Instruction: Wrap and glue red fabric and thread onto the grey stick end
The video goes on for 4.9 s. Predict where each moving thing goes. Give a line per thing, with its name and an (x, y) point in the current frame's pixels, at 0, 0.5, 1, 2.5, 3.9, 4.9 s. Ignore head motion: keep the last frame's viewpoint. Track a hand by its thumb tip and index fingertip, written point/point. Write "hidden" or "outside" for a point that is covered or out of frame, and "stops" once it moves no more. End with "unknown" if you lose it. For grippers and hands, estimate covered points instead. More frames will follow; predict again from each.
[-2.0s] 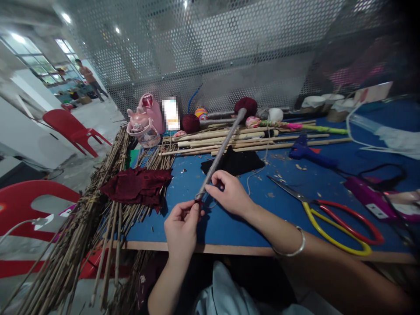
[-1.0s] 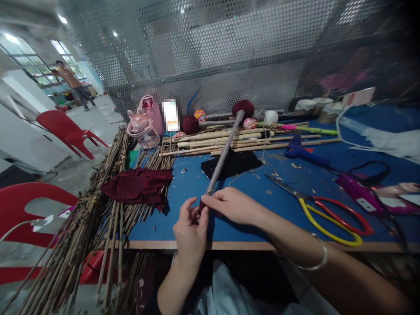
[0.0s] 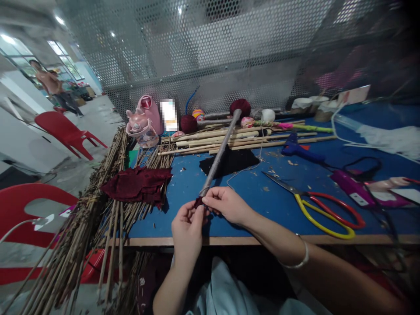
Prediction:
thin grey thread strand: (234, 177) (234, 177) (233, 177) (249, 184) (252, 188) (253, 191)
left hand: (200, 205)/(199, 201) (202, 208)/(201, 198) (201, 207)/(198, 198) (204, 208)/(208, 208) (207, 213)/(206, 208) (210, 222)/(216, 248)
right hand: (202, 199)/(209, 206) (203, 199)/(209, 206) (202, 201)/(203, 208) (213, 208)/(206, 203) (212, 211)/(208, 214) (209, 215)/(212, 219)

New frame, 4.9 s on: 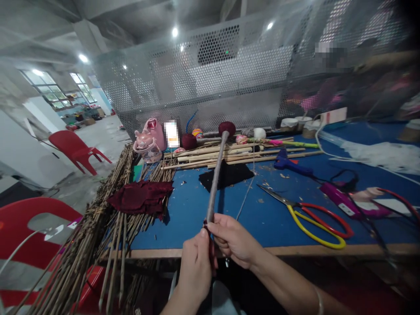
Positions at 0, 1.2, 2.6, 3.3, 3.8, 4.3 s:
left hand: (207, 230)/(214, 256) (206, 229)/(205, 236) (206, 233)/(205, 244) (203, 233)/(205, 245) (204, 231)/(208, 250) (209, 236)/(202, 242)
right hand: (206, 222)/(209, 228) (203, 217)/(207, 223) (204, 218)/(206, 220) (207, 229)/(209, 233) (207, 225)/(209, 225) (202, 226)/(206, 228)

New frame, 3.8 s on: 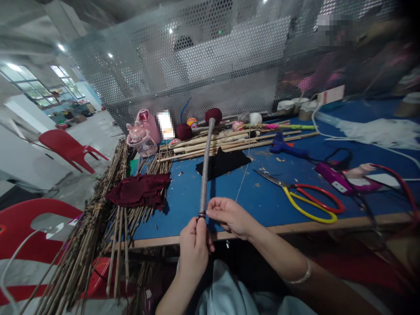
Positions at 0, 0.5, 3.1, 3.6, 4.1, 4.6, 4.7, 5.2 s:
grey stick with dark red fabric ends: (206, 163) (209, 165) hidden hidden hidden (213, 166) (212, 165) (220, 161)
thin grey thread strand: (241, 185) (238, 186) (226, 168) (226, 168) (226, 170) (243, 173) (244, 175) (245, 178)
small grey thread ball: (243, 118) (243, 118) (239, 123) hidden hidden hidden hidden (214, 129)
left hand: (202, 218)/(207, 234) (207, 221)/(201, 227) unknown
right hand: (205, 211)/(207, 211) (200, 213)/(204, 214) (234, 115)/(235, 111) unknown

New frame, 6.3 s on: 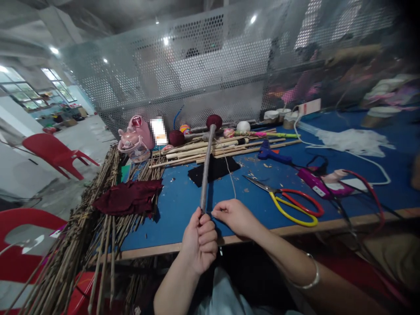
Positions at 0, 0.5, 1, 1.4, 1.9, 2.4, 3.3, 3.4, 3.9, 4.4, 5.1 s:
thin grey thread strand: (233, 185) (234, 181) (228, 182) (227, 180) (228, 181) (226, 179) (225, 182) (225, 183) (225, 186) (223, 187) (222, 186)
left hand: (198, 209)/(200, 224) (196, 206)/(200, 220) (197, 205)/(197, 221) (196, 219)/(197, 220) (196, 213)/(201, 231) (205, 219)/(197, 225) (202, 218)/(207, 234) (202, 222)/(204, 236) (197, 220)/(200, 237) (197, 218)/(204, 233) (202, 217)/(205, 216)
right hand: (213, 212)/(214, 218) (199, 196)/(202, 207) (199, 205)/(200, 209) (196, 206)/(200, 210) (199, 208)/(203, 209) (199, 208)/(203, 210) (203, 214)/(205, 216) (202, 215)/(203, 217) (202, 220)/(203, 223) (202, 217)/(200, 217) (205, 218)/(204, 218)

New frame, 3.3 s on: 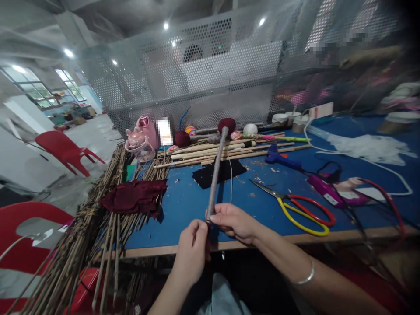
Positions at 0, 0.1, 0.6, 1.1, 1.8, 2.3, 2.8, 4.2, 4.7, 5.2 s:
thin grey thread strand: (232, 186) (231, 186) (232, 189) (229, 190) (228, 189) (226, 186) (225, 187) (228, 190) (228, 191) (223, 192)
left hand: (207, 221)/(211, 237) (207, 225)/(208, 239) (202, 223)/(204, 240) (202, 221)/(209, 236) (207, 220)/(210, 219) (193, 206)/(196, 209) (208, 222)/(204, 224) (203, 217)/(210, 233) (204, 219)/(210, 234) (202, 222)/(211, 241)
right hand: (208, 217)/(210, 219) (207, 218)/(208, 219) (207, 222)/(208, 226) (208, 220)/(205, 219) (210, 221)/(208, 220) (212, 222)/(209, 219) (211, 221)/(207, 219) (208, 221)/(212, 228) (209, 224)/(215, 228) (210, 226)/(206, 224)

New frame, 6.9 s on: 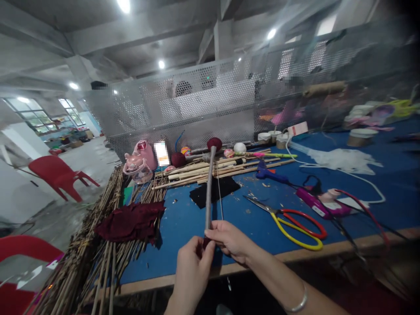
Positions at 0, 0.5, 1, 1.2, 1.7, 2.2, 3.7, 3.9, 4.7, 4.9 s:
left hand: (214, 241)/(210, 254) (205, 238)/(210, 255) (206, 245)/(211, 248) (203, 244)/(210, 260) (204, 244)/(206, 258) (203, 250)/(203, 259) (199, 243)/(203, 262) (192, 239)/(205, 256) (195, 239)/(203, 250) (201, 240)/(202, 239)
right hand: (203, 232)/(209, 235) (202, 232)/(208, 235) (203, 232)/(207, 237) (204, 235)/(201, 236) (199, 238)/(202, 240) (197, 238)/(201, 240) (200, 236)/(202, 240) (202, 235)/(203, 237) (204, 233)/(208, 238) (212, 233)/(219, 237)

